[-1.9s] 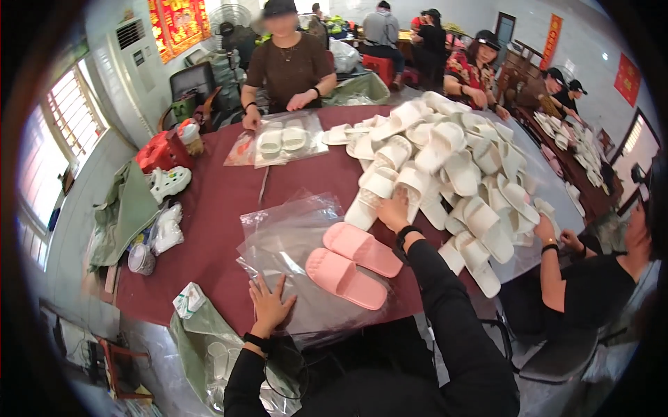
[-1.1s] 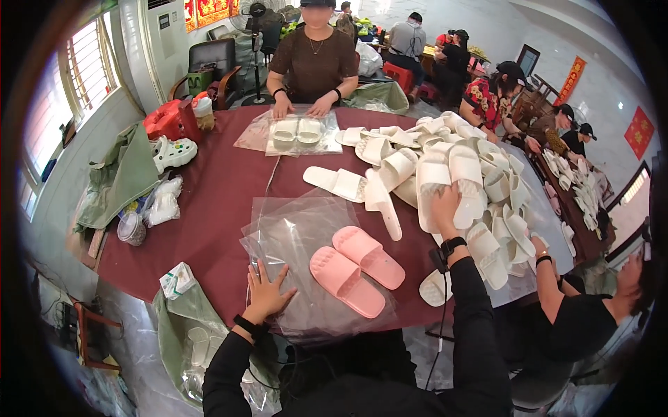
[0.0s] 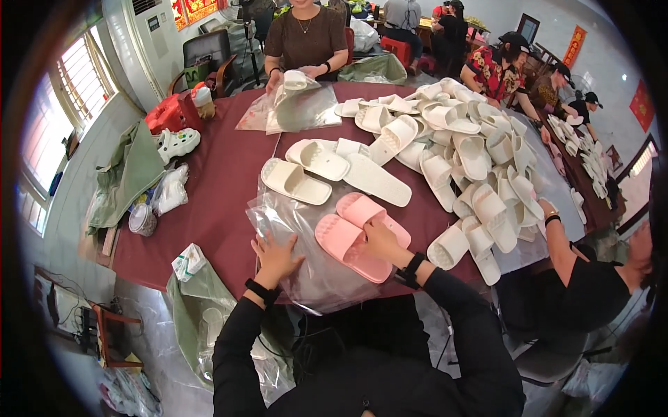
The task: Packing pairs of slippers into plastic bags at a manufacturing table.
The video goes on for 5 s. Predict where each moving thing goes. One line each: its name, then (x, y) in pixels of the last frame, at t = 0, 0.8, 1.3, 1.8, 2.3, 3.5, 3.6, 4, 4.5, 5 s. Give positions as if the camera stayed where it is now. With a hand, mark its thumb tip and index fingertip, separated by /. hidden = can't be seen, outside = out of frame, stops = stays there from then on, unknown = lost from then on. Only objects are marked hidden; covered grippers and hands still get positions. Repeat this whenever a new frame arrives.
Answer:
pair of pink slippers: (361, 236) (374, 253) (374, 249) (416, 296) (400, 329) (395, 317) (395, 316) (403, 314) (403, 311) (400, 300)
clear plastic bag: (313, 245) (313, 245) (313, 245) (313, 245) (334, 243) (331, 245) (331, 244) (331, 241) (340, 242) (340, 247)
left hand: (305, 258)/(296, 236) (297, 183)/(287, 179) (323, 271)/(321, 267) (338, 299)/(338, 277) (335, 291)/(336, 270) (349, 279)/(342, 278) (349, 279)/(343, 279) (351, 274)/(346, 272) (359, 281)/(357, 276) (362, 284)/(369, 275)
right hand: (362, 244)/(368, 236) (375, 256)/(375, 253) (377, 252)/(376, 246) (424, 300)/(417, 288) (408, 330)/(397, 319) (401, 321)/(392, 310) (400, 320)/(391, 309) (407, 318)/(402, 311) (408, 316)/(398, 306) (389, 306)/(392, 301)

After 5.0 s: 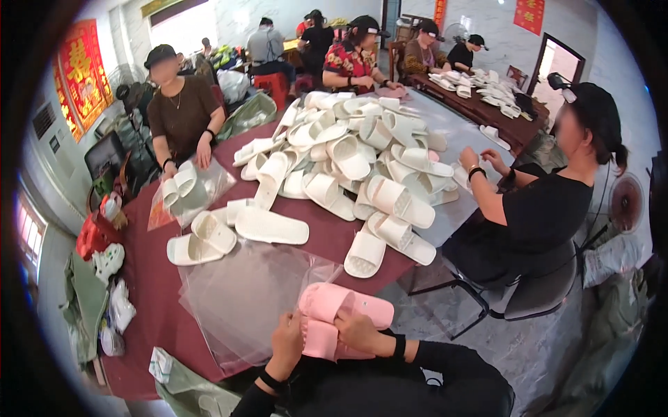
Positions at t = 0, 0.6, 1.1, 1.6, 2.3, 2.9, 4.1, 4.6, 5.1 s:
pair of pink slippers: (340, 321) (343, 313) (326, 303) (331, 295) (321, 294) (321, 296) (274, 276) (246, 294) (267, 315)
clear plastic bag: (261, 299) (261, 297) (254, 294) (259, 300) (253, 307) (252, 292) (275, 293) (254, 300) (255, 327)
left hand: (298, 322)/(301, 312) (309, 317)/(310, 305) (314, 319)/(318, 303) (320, 327)/(328, 312) (321, 323)/(326, 306) (315, 314)/(321, 300) (320, 350)/(314, 346) (274, 309)/(268, 317) (315, 367)/(308, 354)
right hand: (337, 330)/(338, 324) (338, 322)/(336, 313) (324, 321)/(323, 309) (328, 322)/(332, 305) (327, 320)/(325, 302) (333, 309)/(327, 301) (273, 285)/(266, 272) (317, 329)/(322, 287) (321, 294)/(326, 276)

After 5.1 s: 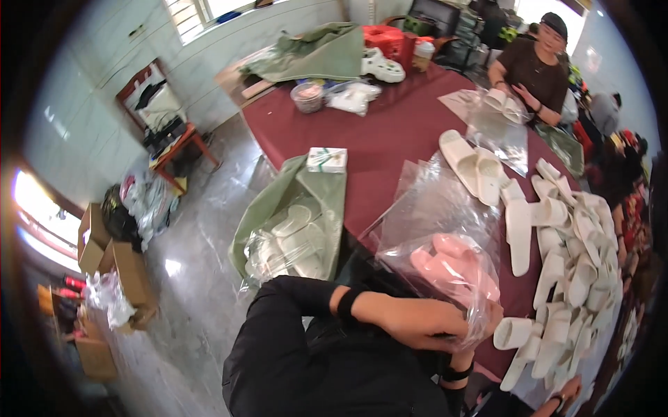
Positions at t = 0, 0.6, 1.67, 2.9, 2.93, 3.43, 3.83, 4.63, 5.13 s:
pair of pink slippers: (454, 271) (329, 257) (314, 230) stops
pair of white slippers: (517, 224) (517, 224) (517, 224) (517, 224) (517, 224) (507, 206) (543, 192) (491, 261) (467, 263)
clear plastic bag: (444, 266) (341, 248) (315, 238) stops
left hand: (449, 350)/(459, 340) (259, 241)/(239, 239) (307, 205)/(302, 200) (425, 280)/(441, 258) (426, 279)/(441, 258) (426, 282)/(440, 262) (430, 279)/(443, 259) (450, 260)/(455, 252) (435, 244)/(438, 235)
right hand: (470, 305)/(485, 303) (378, 258)/(372, 260) (377, 262)/(381, 245) (491, 255)/(501, 238) (493, 250)/(509, 236) (495, 239)/(523, 229) (535, 205)/(546, 198) (492, 290)/(489, 271) (476, 278)/(494, 272)

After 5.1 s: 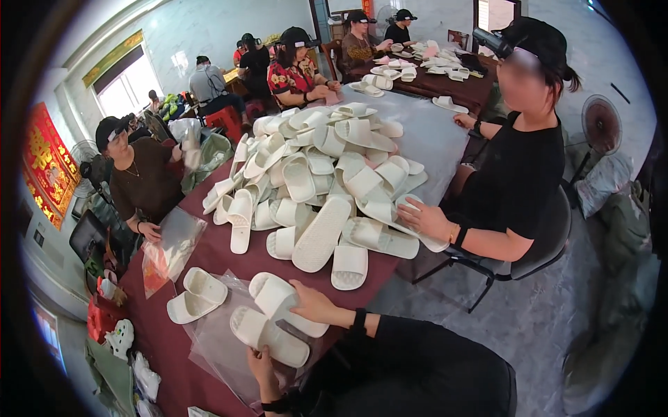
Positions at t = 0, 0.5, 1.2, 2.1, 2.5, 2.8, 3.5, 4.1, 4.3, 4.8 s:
pair of white slippers: (278, 320) (279, 319) (292, 270) (341, 355) (344, 351) stops
clear plastic bag: (238, 342) (238, 342) (238, 342) (246, 336) (249, 329) (255, 333) (250, 333) (255, 336) stops
left hand: (263, 347)/(257, 340) (289, 372)/(278, 360) (307, 362)/(290, 346) (276, 344)/(278, 342) (274, 342)/(277, 343) (294, 341)/(285, 345) (293, 353)/(283, 343) (297, 353)/(293, 355) stops
right hand: (291, 313)/(287, 291) (271, 329)/(273, 323) (307, 282)/(299, 272) (376, 352)/(354, 347) (371, 351)/(357, 344) (365, 356)/(352, 348) (362, 354)/(345, 347) stops

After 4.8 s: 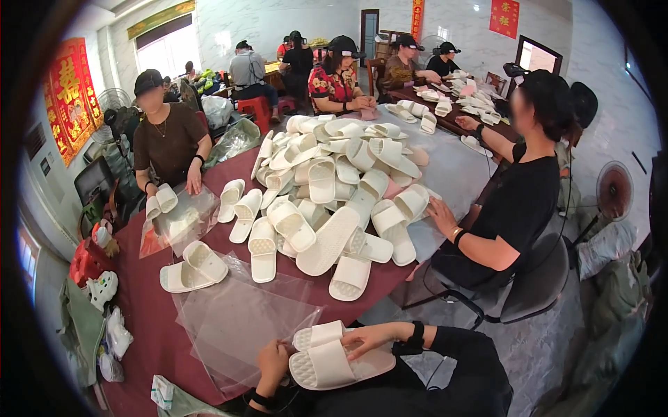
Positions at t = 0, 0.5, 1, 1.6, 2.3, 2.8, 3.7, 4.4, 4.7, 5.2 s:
pair of white slippers: (337, 355) (337, 355) (344, 343) (341, 351) (329, 339) (300, 324) (299, 318) (291, 322) (299, 328) (298, 327)
clear plastic bag: (248, 321) (250, 318) (252, 318) (257, 321) (258, 324) (245, 311) (222, 270) (212, 277) (224, 284) (229, 295)
left hand: (281, 344)/(282, 345) (292, 344)/(294, 348) (283, 323)/(281, 331) (296, 331)/(298, 321) (311, 337)/(298, 319) (302, 347)/(308, 325) (295, 342)/(293, 317) (281, 329)/(280, 305) (279, 332)/(274, 308) (280, 333)/(279, 312)
right hand: (350, 360)/(332, 352) (350, 360)/(334, 353) (360, 351)/(349, 344) (366, 357)/(345, 350) (332, 360)/(326, 353) (310, 358)/(301, 347) (301, 345)/(295, 329) (300, 350)/(288, 333) (304, 354)/(291, 338) (300, 357)/(290, 341)

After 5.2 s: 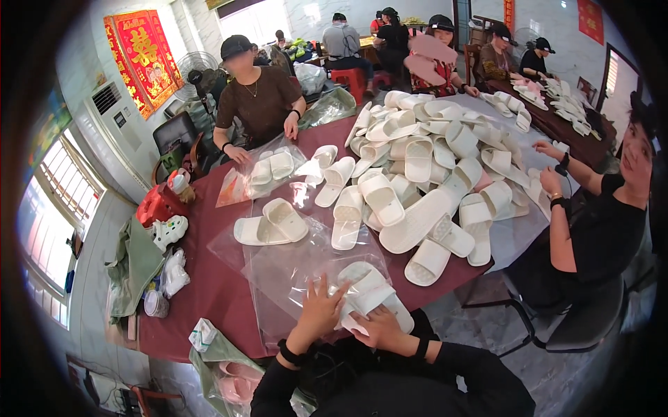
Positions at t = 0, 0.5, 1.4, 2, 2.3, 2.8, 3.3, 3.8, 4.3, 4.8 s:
pair of white slippers: (363, 300) (367, 302) (372, 308) (370, 309) (368, 314) (370, 310) (355, 304) (367, 285) (339, 293) (331, 297)
clear plastic bag: (303, 255) (316, 267) (334, 291) (331, 269) (325, 267) (328, 276) (333, 274) (337, 278) (327, 272) (318, 278)
left hand: (343, 303)/(349, 282) (349, 316)/(350, 286) (340, 299)/(340, 273) (327, 288)/(331, 257) (325, 271)/(317, 247) (339, 311)/(339, 287) (342, 320)/(343, 300) (364, 345)/(371, 329) (319, 309)/(311, 298) (306, 313)/(314, 307)
right hand: (355, 330)/(351, 312) (358, 331)/(359, 315) (366, 333)/(365, 317) (369, 331)/(368, 317) (367, 331)/(365, 317) (361, 325)/(362, 312) (347, 327)/(351, 317) (351, 311)/(357, 290) (329, 309)/(334, 289) (328, 318)/(325, 294)

